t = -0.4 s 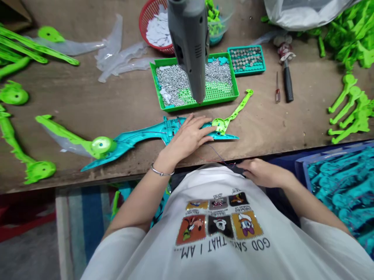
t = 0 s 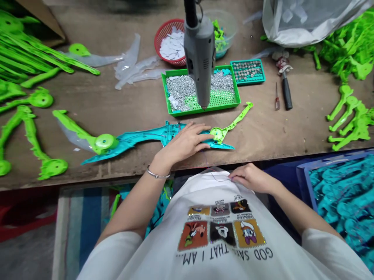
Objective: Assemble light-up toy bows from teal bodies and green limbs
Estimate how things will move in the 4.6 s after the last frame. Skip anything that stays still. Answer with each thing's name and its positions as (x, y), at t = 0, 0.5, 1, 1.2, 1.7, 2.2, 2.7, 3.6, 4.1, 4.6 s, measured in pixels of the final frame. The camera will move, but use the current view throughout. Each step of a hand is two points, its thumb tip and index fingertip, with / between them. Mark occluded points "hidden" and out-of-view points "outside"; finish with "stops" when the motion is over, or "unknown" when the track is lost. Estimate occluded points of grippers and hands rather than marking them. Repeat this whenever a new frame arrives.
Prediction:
teal toy bow body with one green limb fitted: (159, 134) (159, 134) (159, 134) (159, 134) (154, 133) (151, 127) stops
short green bow limb: (231, 126) (231, 126) (231, 126) (231, 126) (229, 127) (226, 135) (227, 133) (228, 134) (228, 135) (230, 132)
thin electrical wire: (221, 174) (229, 126) (227, 127) (227, 126) (224, 121) (222, 122) (221, 125) (222, 122) (221, 125) hidden
left hand: (210, 145)/(215, 138) (219, 154)/(218, 151) (231, 140)/(231, 143) (230, 139)/(231, 140) (229, 141)/(224, 130) (227, 153)/(223, 135) (230, 156)/(227, 139) (231, 157)/(228, 136) (219, 147)/(217, 136) (225, 128)/(228, 126)
right hand: (232, 179)/(227, 180) (229, 134)/(223, 138) (233, 131)/(228, 129) (228, 134)/(229, 127) (229, 125)/(228, 120) (225, 132)/(224, 127) (225, 132)/(223, 129) (234, 136)/(224, 127) (235, 139)/(228, 127) (235, 138)/(230, 139)

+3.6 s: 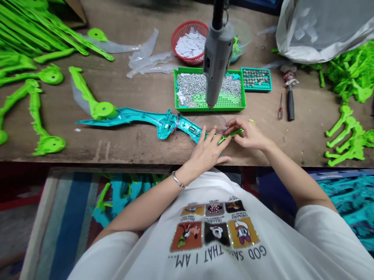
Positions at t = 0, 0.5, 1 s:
left hand: (230, 158)/(230, 138) (220, 147)/(220, 136) (228, 129)/(231, 128)
right hand: (235, 138)/(227, 128) (236, 141)/(231, 129) (236, 141)/(230, 141)

